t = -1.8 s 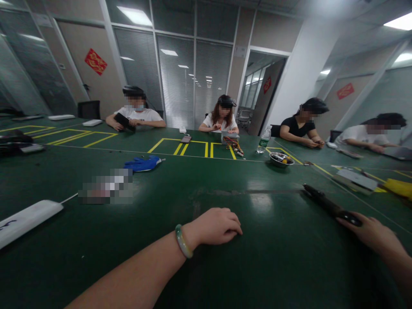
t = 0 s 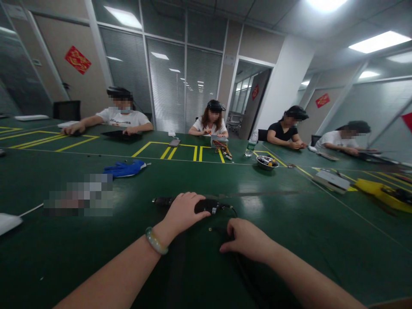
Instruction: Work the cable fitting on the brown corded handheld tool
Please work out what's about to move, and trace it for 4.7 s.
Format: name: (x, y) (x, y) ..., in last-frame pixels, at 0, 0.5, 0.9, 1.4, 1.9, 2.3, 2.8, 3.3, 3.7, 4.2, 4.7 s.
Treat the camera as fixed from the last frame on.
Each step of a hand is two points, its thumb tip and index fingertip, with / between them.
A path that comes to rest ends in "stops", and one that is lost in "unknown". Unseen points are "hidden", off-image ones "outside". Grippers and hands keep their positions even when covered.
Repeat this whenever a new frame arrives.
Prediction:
brown corded electric screwdriver: (187, 204) (186, 206) (185, 211) (173, 212) (180, 204) (180, 202) (181, 207) (182, 206) (182, 206) (176, 217) (175, 217)
left hand: (210, 213)/(206, 200) (211, 211)/(208, 201) (214, 217)/(211, 201) (204, 217)/(204, 205) (207, 213)/(210, 198) (208, 214)/(211, 199) (207, 220)/(212, 205) (213, 216)/(215, 210) (214, 217)/(216, 211) (216, 224)/(217, 216) (214, 221)/(216, 216)
right hand: (223, 251)/(231, 237) (224, 223)/(224, 230) (224, 220)/(220, 224) (232, 209)/(230, 211) (228, 218)/(226, 217) (228, 224)/(226, 223) (227, 216)/(227, 216) (224, 217)/(223, 216) (225, 216)/(224, 216) (225, 220)/(225, 219) (223, 220)/(223, 220)

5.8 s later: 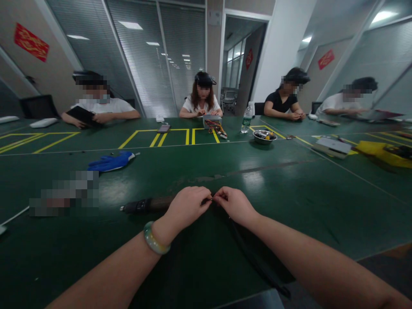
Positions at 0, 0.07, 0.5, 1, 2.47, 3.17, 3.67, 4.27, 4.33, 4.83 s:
brown corded electric screwdriver: (166, 203) (166, 203) (166, 204) (178, 198) (330, 183) (329, 184) (330, 183) (328, 182) stops
left hand: (210, 203)/(211, 200) (210, 203)/(211, 201) (210, 204)/(212, 199) (215, 224)/(218, 224) (210, 210)/(217, 209) (214, 212)/(220, 213) (215, 211)/(220, 211) (214, 210)/(219, 211) (214, 210)/(219, 212) (213, 207)/(218, 208)
right hand: (216, 197)/(215, 199) (216, 197)/(215, 199) (216, 196)/(212, 194) (224, 187)/(222, 185) (360, 209)/(367, 200) (358, 203)/(373, 208) (357, 200)/(378, 196) (342, 195)/(356, 192) (342, 193)/(357, 192) (345, 192)/(355, 192)

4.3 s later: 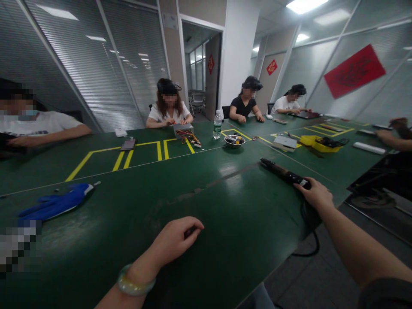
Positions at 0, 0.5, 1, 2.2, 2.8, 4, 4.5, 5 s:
brown corded electric screwdriver: (285, 174) (284, 174) (245, 191) (151, 215) (152, 219) (150, 219) (145, 227) (146, 228)
left hand: (198, 231)/(203, 230) (196, 228)/(202, 226) (196, 231)/(202, 226) (183, 211)/(182, 197) (186, 213)/(185, 200) (179, 218)/(189, 204) (184, 218)/(190, 207) (186, 217)/(192, 205)
right hand: (295, 183)/(303, 179) (297, 182)/(303, 180) (256, 200)/(256, 191) (245, 238)/(245, 232) (208, 235)/(207, 225) (195, 217)/(198, 217) (198, 205)/(197, 207) (202, 206)/(202, 206)

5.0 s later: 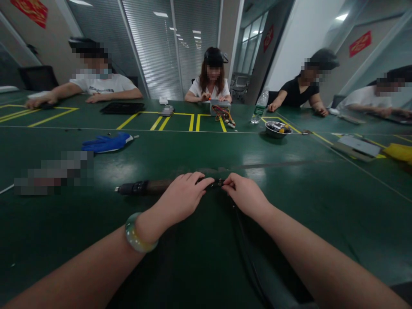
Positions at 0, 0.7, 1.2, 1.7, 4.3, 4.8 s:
left hand: (205, 190)/(214, 180) (206, 191)/(212, 183) (205, 191)/(214, 182) (204, 192)/(214, 183) (209, 210)/(222, 210) (207, 208)/(220, 207)
right hand: (225, 186)/(225, 186) (219, 188)/(219, 187) (220, 187)/(219, 186) (218, 185)/(216, 178) unknown

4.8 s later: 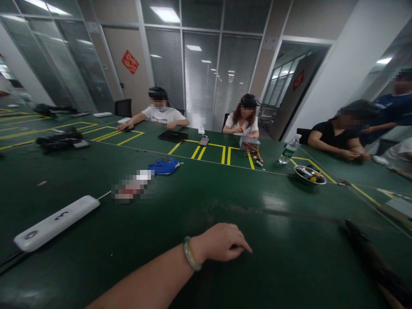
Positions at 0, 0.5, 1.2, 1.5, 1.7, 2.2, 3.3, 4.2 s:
brown corded electric screwdriver: hidden (339, 259) (223, 223) (223, 222) (222, 222) (216, 221) stops
left hand: (242, 252)/(254, 254) (245, 247)/(258, 243) (241, 243)/(247, 217) (238, 237)/(246, 220) (238, 236)/(245, 220) (234, 237)/(238, 217) (253, 235)/(256, 228) (252, 234)/(257, 228)

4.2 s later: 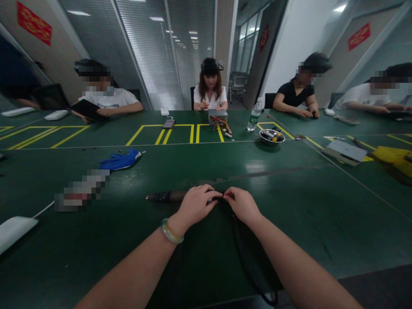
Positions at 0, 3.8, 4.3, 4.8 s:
brown corded electric screwdriver: (182, 197) hidden (239, 198) (176, 192)
left hand: (217, 201)/(221, 195) (221, 222)/(227, 221) (223, 214)/(236, 201) (206, 189)/(211, 175)

